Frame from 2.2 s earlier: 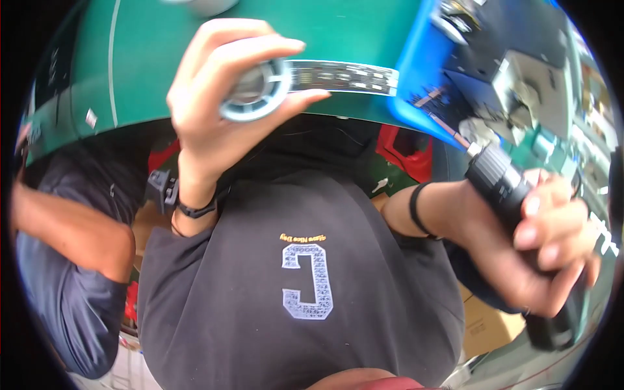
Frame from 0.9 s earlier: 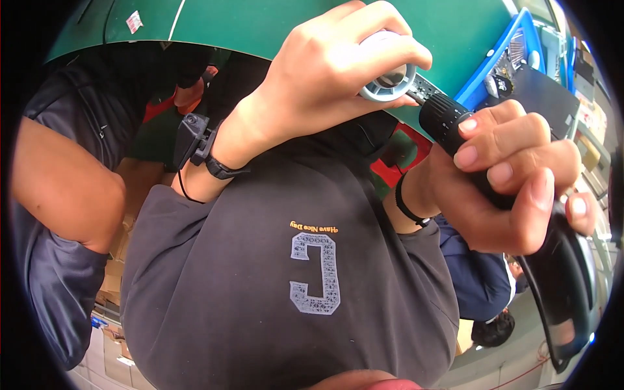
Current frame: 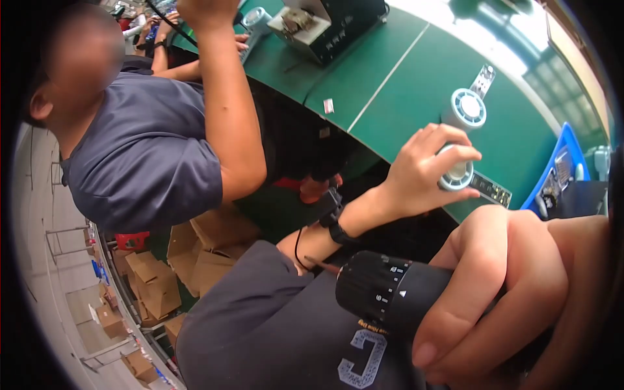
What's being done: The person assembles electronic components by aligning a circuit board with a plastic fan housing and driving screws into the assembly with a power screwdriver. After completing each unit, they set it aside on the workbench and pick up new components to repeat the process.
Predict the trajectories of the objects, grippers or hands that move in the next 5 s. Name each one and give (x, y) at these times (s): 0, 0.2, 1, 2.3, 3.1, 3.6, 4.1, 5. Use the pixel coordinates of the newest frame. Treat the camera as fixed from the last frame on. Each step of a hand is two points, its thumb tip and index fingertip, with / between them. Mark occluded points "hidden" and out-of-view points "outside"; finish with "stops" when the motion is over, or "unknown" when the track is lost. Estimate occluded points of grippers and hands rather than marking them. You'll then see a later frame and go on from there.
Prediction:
black power screwdriver: (429, 302) (442, 298) (470, 230) (559, 293) (573, 341) (587, 280) (549, 278) (547, 224)
light blue fan housing with circuit board: (470, 177) (469, 182) (471, 141) stops
light blue fan housing with circuit board: (472, 101) (472, 101) (472, 96) (457, 203) (469, 196) (467, 199) (471, 200) (478, 196)
left hand: (473, 191)/(475, 159) (473, 193)/(475, 156) (476, 118)/(465, 85) (432, 210)/(456, 189) (457, 203)/(477, 184) (454, 202)/(475, 187) (454, 207)/(476, 189) (467, 202)/(484, 183)

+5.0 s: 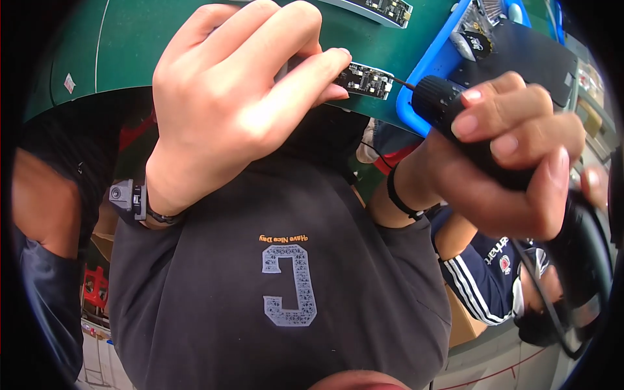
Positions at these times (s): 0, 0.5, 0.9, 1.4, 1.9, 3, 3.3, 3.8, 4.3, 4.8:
black power screwdriver: (502, 161) (541, 235) (538, 178) (459, 213) (445, 185) (433, 242) (411, 238) (448, 195) (445, 174) (475, 245)
light blue fan housing with circuit board: (341, 78) (324, 47) (291, 68) (304, 71) (307, 71) (243, 67) (243, 67) (300, 73) (307, 74) (312, 68)
left hand: (326, 86)/(351, 51) (317, 75)/(343, 42) (288, 82)/(309, 51) (281, 83)/(306, 48) (288, 87)/(315, 47) (303, 155)/(305, 136) (304, 160)/(305, 140) (313, 87)/(321, 65) (307, 83)/(317, 68) (310, 82)/(333, 68)
right hand: (556, 191)/(553, 151) (547, 291)/(550, 263) (580, 200)/(572, 177) (513, 300)/(543, 275) (522, 251)/(549, 205) (502, 320)/(521, 295) (471, 327)/(498, 302) (515, 288)/(514, 265) (522, 241)/(539, 219) (505, 272)/(519, 255)

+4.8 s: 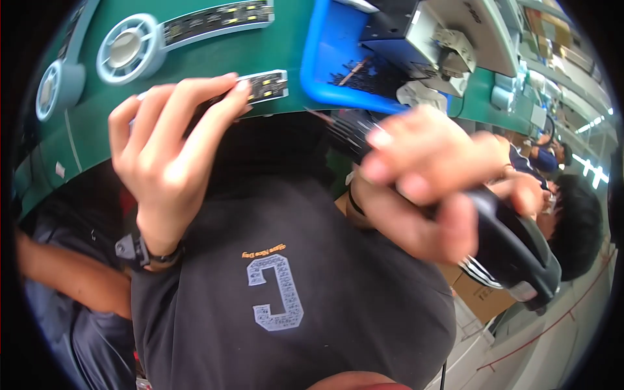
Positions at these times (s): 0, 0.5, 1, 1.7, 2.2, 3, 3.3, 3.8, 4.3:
black power screwdriver: (453, 205) (528, 126) (471, 175) (398, 88) (392, 64) (406, 67) (419, 87) (405, 72) (378, 74)
light blue fan housing with circuit board: (234, 91) (218, 88) (202, 86) (211, 96) (211, 96) (213, 98) (216, 95) (218, 96) (208, 97)
left hand: (235, 103)/(243, 83) (231, 96)/(234, 66) (228, 81)/(163, 39) (252, 96)/(199, 50) (253, 96)/(206, 53) (252, 94)/(212, 58) (251, 94)/(215, 58) (250, 92)/(220, 59) (239, 87)/(216, 56)
right hand: (505, 227)/(515, 201) (579, 137)/(557, 120) (561, 283)/(541, 253) (559, 151)/(502, 112) (541, 108)/(483, 77) (531, 90)/(481, 64) (544, 112)/(501, 81) (536, 99)/(496, 68) (496, 59)/(463, 40)

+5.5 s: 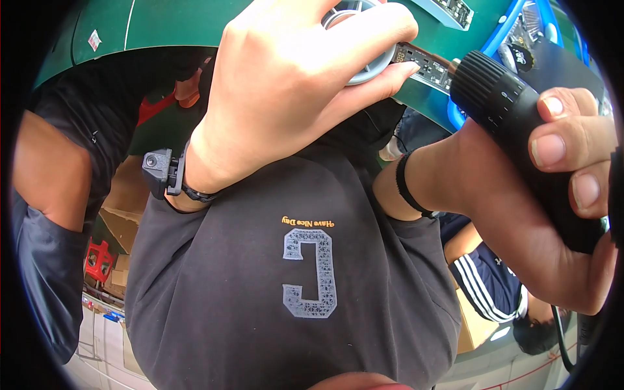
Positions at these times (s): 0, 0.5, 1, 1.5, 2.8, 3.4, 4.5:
black power screwdriver: (531, 141) (537, 162) (533, 174) (527, 176) (532, 128) (485, 142) hidden
light blue fan housing with circuit board: (390, 57) (382, 50) (392, 61) (407, 68) (392, 58) (368, 87) (431, 170)
left hand: (385, 55)/(404, 26) (401, 63)/(414, 30) (398, 72)/(417, 40) (405, 76)/(431, 42) (400, 58)/outside (413, 99)/(393, 46) (448, 174)/(450, 151)
right hand: (586, 185)/(580, 167) (590, 214)/(589, 194) (585, 224)/(587, 207) (586, 228)/(589, 211) unknown

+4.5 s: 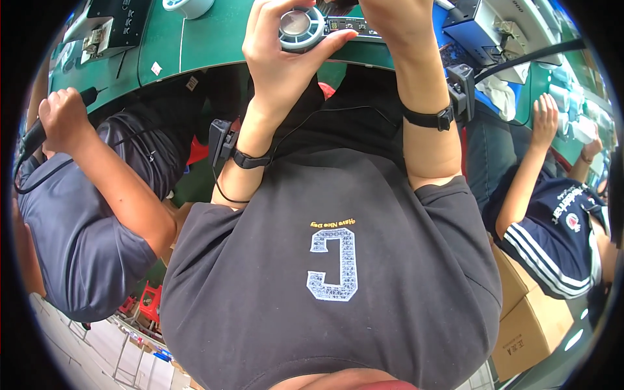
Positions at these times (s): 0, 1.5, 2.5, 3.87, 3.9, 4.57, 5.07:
black power screwdriver: hidden hidden outside (263, 2) (262, 1) outside (248, 1)
light blue fan housing with circuit board: (320, 29) (241, 24) (226, 34) (295, 36) (295, 35) (295, 31) (289, 29)
left hand: (354, 35)/(300, 3) (254, 24)/(211, 6) (231, 42)/(198, 23) (267, 19)/outside (266, 19)/outside (256, 14)/outside unknown

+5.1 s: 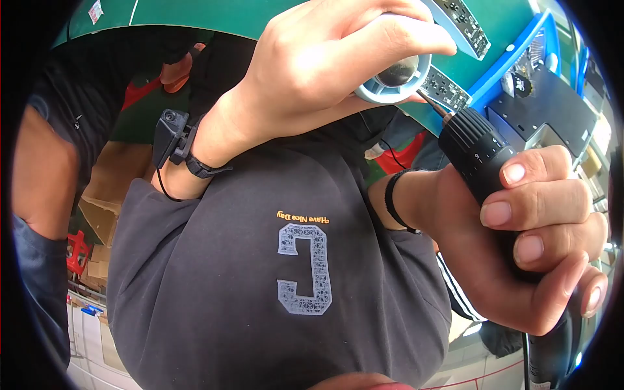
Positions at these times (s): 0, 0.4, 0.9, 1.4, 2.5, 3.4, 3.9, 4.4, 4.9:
black power screwdriver: (507, 205) (513, 197) (510, 280) (496, 324) (550, 282) (562, 263) (518, 266) (533, 284) (549, 238)
light blue fan housing with circuit board: (460, 25) (460, 25) (472, 36) hidden hidden hidden hidden hidden hidden
light blue fan housing with circuit board: hidden hidden hidden hidden hidden hidden outside (381, 44) (375, 49)
right hand: (569, 280)/(593, 260) (582, 258)/(607, 233) (524, 323)/(544, 325) (462, 319)/(512, 310) (572, 282)/(596, 266) unknown

